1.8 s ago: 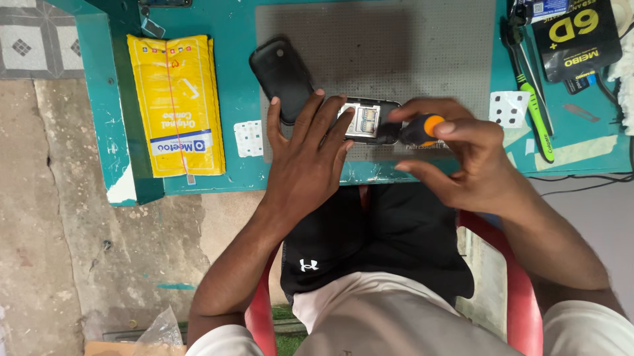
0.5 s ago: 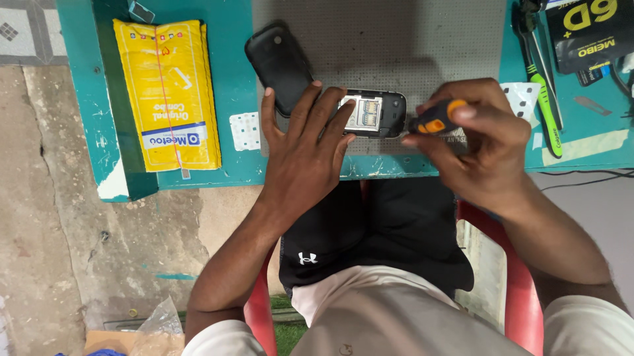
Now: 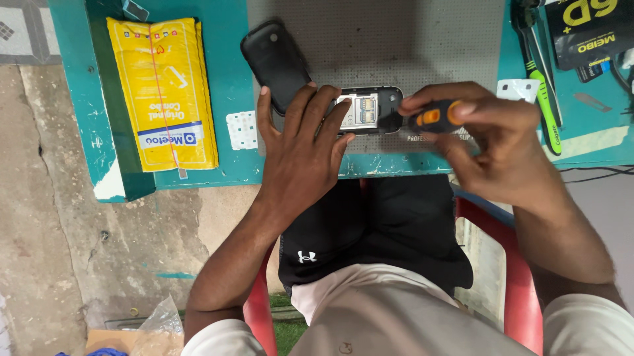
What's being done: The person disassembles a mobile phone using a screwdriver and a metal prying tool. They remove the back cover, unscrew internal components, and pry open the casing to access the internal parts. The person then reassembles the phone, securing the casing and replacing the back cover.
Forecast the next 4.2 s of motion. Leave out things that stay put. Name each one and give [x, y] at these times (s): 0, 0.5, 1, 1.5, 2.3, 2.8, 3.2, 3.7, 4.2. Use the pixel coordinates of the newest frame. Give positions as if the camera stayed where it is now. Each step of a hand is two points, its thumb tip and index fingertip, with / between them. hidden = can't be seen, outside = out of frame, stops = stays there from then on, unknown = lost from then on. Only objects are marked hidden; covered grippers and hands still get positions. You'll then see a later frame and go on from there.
black phone back cover: [275, 64] [275, 64] [275, 64] [277, 66] [260, 64] [252, 59] stops
left hand: [351, 138]/[341, 105] [354, 139]/[344, 106] [353, 142]/[341, 104] [353, 139]/[334, 97] [359, 129]/[298, 91] [367, 146]/[335, 93] [356, 138]/[336, 93] stops
right hand: [437, 140]/[465, 114] [405, 139]/[456, 99] [429, 140]/[444, 102] [413, 153]/[460, 103] [410, 152]/[472, 104] [418, 135]/[478, 90] [428, 135]/[454, 98] [436, 127]/[441, 98] [426, 138]/[442, 102]

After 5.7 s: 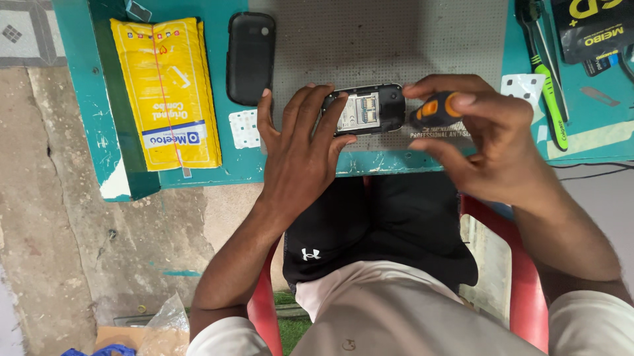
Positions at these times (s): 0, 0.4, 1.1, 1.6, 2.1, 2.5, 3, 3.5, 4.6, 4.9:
black phone with white rim: [364, 110] [364, 109] [363, 107] [372, 80] [381, 79] [385, 81] [389, 80] [389, 76] [390, 69] [389, 62]
black and orange screwdriver: [438, 111] [439, 115] [501, 29] [472, 14] stops
left hand: [355, 140]/[340, 99] [356, 140]/[341, 97] [350, 136]/[339, 96] [358, 110]/[349, 59] [355, 92]/[357, 65] [331, 92]/[345, 73] [327, 97]/[347, 77] [323, 95]/[345, 72] [336, 91]/[345, 61] [344, 87]/[342, 48]
right hand: [421, 148]/[455, 105] [413, 147]/[456, 108] [471, 69]/outside [434, 93]/[427, 56] [438, 78]/[422, 62] [451, 70]/[432, 59] [456, 73]/[438, 65] [460, 69]/[434, 59] [449, 60]/[429, 38] [434, 72]/[437, 27]

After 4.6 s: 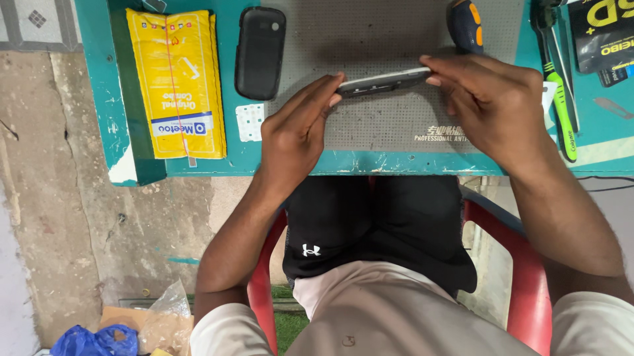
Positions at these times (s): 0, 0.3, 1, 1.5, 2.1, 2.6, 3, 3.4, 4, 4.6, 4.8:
black phone with white rim: [383, 82] [382, 75] [382, 84] [386, 82] [382, 87] [411, 73] [412, 72] [414, 63] [377, 117] [368, 131] [370, 136]
left hand: [331, 100]/[339, 73] [339, 97]/[337, 60] [332, 103]/[329, 65] [338, 113]/[332, 69] [343, 122]/[332, 69] [309, 98]/[327, 68] [314, 96]/[325, 67] [334, 100]/[335, 65] [356, 152]/[334, 74] [365, 148]/[338, 81] [369, 153]/[342, 86]
right hand: [443, 76]/[423, 54] [428, 87]/[430, 44] [437, 88]/[441, 58] [441, 81]/[442, 52] [435, 89]/[434, 52] [437, 82]/[451, 65] [445, 78]/[453, 65] [437, 80]/[449, 58] [420, 134]/[404, 97] [404, 169]/[400, 148] [404, 171]/[403, 153]

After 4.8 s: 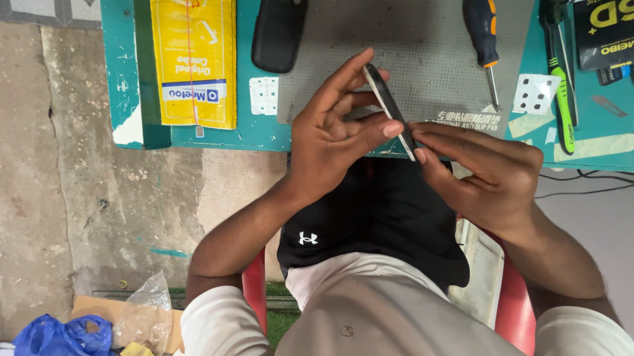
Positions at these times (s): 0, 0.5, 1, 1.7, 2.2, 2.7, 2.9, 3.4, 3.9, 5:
black phone with white rim: [390, 111] [392, 118] [414, 142] [419, 143] [432, 134] [425, 133] [420, 135] [422, 135] [440, 136] [399, 143]
left hand: [389, 128]/[365, 60] [392, 146]/[370, 73] [416, 178]/[406, 106] [412, 183]/[415, 107] [392, 162]/[402, 138] [387, 155]/[395, 129] [387, 159]/[390, 128] [398, 162]/[403, 133] [401, 166]/[413, 138] [384, 141]/[400, 123]
right hand: [421, 148]/[424, 128] [419, 153]/[420, 128] [426, 167]/[431, 148] [413, 207]/[439, 123] [415, 161]/[462, 105] [413, 162]/[457, 105] [405, 159]/[449, 105] [409, 167]/[444, 100] [435, 159]/[461, 111] [422, 153]/[415, 135]

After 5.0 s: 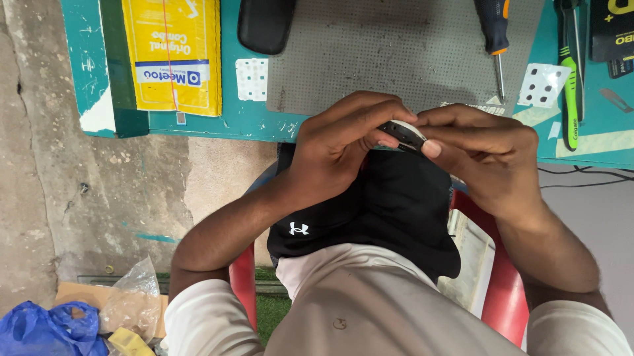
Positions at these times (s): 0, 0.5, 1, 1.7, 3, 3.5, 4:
black phone with white rim: [402, 135] [404, 135] [396, 124] [391, 141] [386, 152] [384, 122] [394, 122]
left hand: [386, 132]/[406, 115] [389, 132]/[404, 111] [408, 153]/[399, 84] [396, 140]/[397, 117] [393, 141]/[395, 125] [360, 114]/[367, 95] [346, 102]/[366, 94]
right hand: [426, 146]/[419, 127] [432, 144]/[424, 131] [425, 157]/[420, 132] [425, 151]/[422, 141] [418, 162]/[422, 155] [411, 157]/[421, 134] [435, 154]/[449, 132]

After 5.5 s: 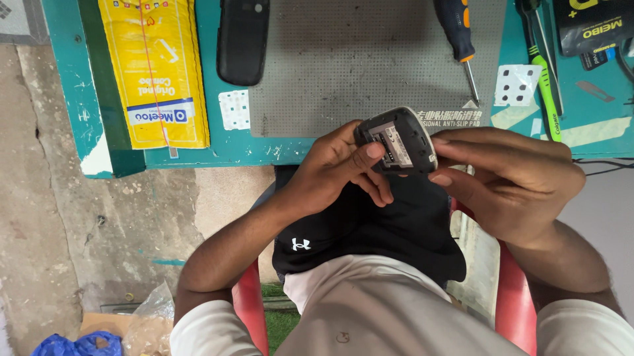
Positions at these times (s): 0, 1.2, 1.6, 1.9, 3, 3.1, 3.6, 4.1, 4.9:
black phone with white rim: [396, 142] [354, 141] [369, 154] [375, 151] [388, 157] [389, 157] [390, 163] [391, 165] [389, 168]
left hand: [372, 146]/[390, 144] [340, 185]/[344, 79] [381, 186]/[355, 118] [381, 177]/[357, 120] [375, 176]/[372, 132] [376, 176]/[373, 134] [363, 164]/[376, 138] [363, 165]/[374, 141] [371, 172]/[387, 150]
right hand: [434, 167]/[449, 140] [385, 204]/[390, 159] [388, 187]/[397, 153] [407, 163]/[405, 147] [416, 163]/[404, 143] [418, 164]/[403, 141] [419, 166]/[409, 150] [414, 163]/[408, 149] [410, 161]/[411, 158]

